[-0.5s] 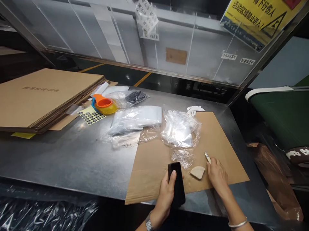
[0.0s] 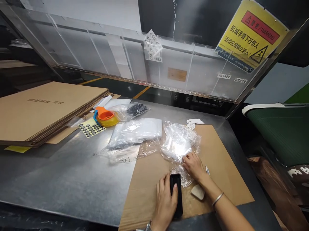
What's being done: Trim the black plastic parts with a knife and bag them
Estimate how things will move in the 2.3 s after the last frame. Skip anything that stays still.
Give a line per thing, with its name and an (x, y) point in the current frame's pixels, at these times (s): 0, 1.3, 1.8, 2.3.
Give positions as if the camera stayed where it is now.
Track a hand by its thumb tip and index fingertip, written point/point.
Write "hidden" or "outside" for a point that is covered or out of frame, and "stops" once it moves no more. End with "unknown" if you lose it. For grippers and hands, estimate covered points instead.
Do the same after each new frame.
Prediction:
black plastic housing: (176, 194) (176, 198) (175, 197) (181, 230)
small clear plastic bag: (181, 157) (188, 161) (177, 178) (179, 196)
left hand: (174, 184)/(170, 172) (183, 156)/(183, 156) (165, 172)/(170, 167) (170, 195)/(173, 193)
right hand: (184, 162)/(185, 161) (190, 153)/(191, 156) (183, 193)/(183, 193) outside

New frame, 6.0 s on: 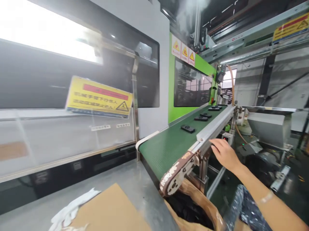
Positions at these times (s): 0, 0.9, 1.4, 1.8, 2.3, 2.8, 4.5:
right hand: (214, 147)/(212, 141) outside unknown

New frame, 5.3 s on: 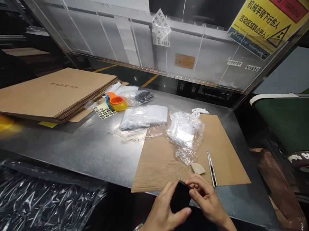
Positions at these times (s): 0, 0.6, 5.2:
black plastic housing: (181, 197) (183, 198) (153, 179)
left hand: (188, 210)/(184, 180) (191, 209)/(184, 180) (138, 181)/(140, 164)
right hand: (190, 192)/(185, 187) (193, 193)/(190, 192) unknown

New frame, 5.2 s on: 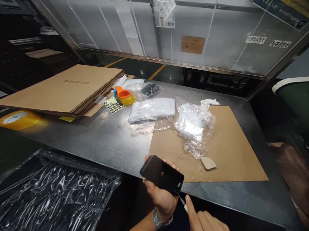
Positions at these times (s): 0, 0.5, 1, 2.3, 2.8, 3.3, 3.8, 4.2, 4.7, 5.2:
black plastic housing: (162, 175) (164, 175) (168, 171) (177, 173) (180, 174) (182, 174) (197, 188) (201, 206) (198, 201) (199, 198)
silver utility knife: hidden hidden hidden (203, 203) (203, 201) (199, 219) (202, 201) (214, 182) (223, 172) (217, 189)
left hand: (147, 176)/(148, 158) (149, 178)/(149, 159) (154, 165)/(165, 156) (167, 159)/(181, 161) unknown

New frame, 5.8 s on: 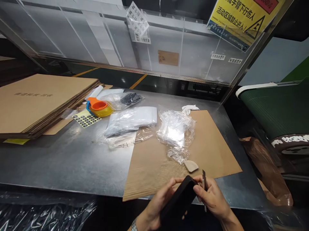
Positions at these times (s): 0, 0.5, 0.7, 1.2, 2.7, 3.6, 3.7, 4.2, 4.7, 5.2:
silver utility knife: (205, 189) (198, 197) (189, 198) (189, 197) (188, 195) (206, 167) (206, 166) (203, 169) stops
left hand: (174, 177)/(184, 180) (174, 191)/(171, 172) (176, 196)/(171, 176) (178, 195)/(172, 177) (179, 200)/(174, 181) (177, 197)/(174, 183) (177, 197)/(173, 183) (181, 201)/(173, 182) stops
right hand: (194, 187)/(190, 185) (202, 200)/(188, 190) (191, 202)/(184, 194) (191, 202)/(186, 193) (190, 199)/(186, 190) (200, 162)/(200, 162) (200, 162)/(199, 159) (183, 194)/(180, 199) (186, 186)/(188, 194) (180, 191)/(181, 196)

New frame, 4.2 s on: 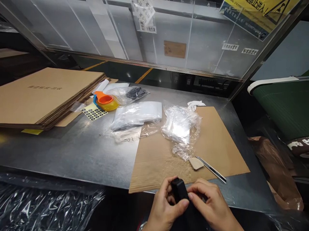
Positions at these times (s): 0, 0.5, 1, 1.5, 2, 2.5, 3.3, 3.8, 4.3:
black plastic housing: (182, 199) (181, 199) (179, 198) (179, 198) (180, 200) (180, 202) (175, 183) (166, 167) (168, 165)
left hand: (187, 200)/(178, 179) (188, 200)/(178, 180) (187, 199)/(177, 179) (186, 198)/(176, 180) (186, 204)/(181, 184) (187, 207)/(185, 188) (164, 174)/(166, 173) (161, 177)/(171, 178) unknown
right hand: (189, 193)/(186, 198) (192, 185)/(194, 193) (186, 190)/(187, 194) (188, 189)/(193, 195) (185, 192)/(186, 197) (186, 198)/(187, 203) (202, 166)/(200, 170) (192, 149)/(192, 150) (191, 142)/(190, 141)

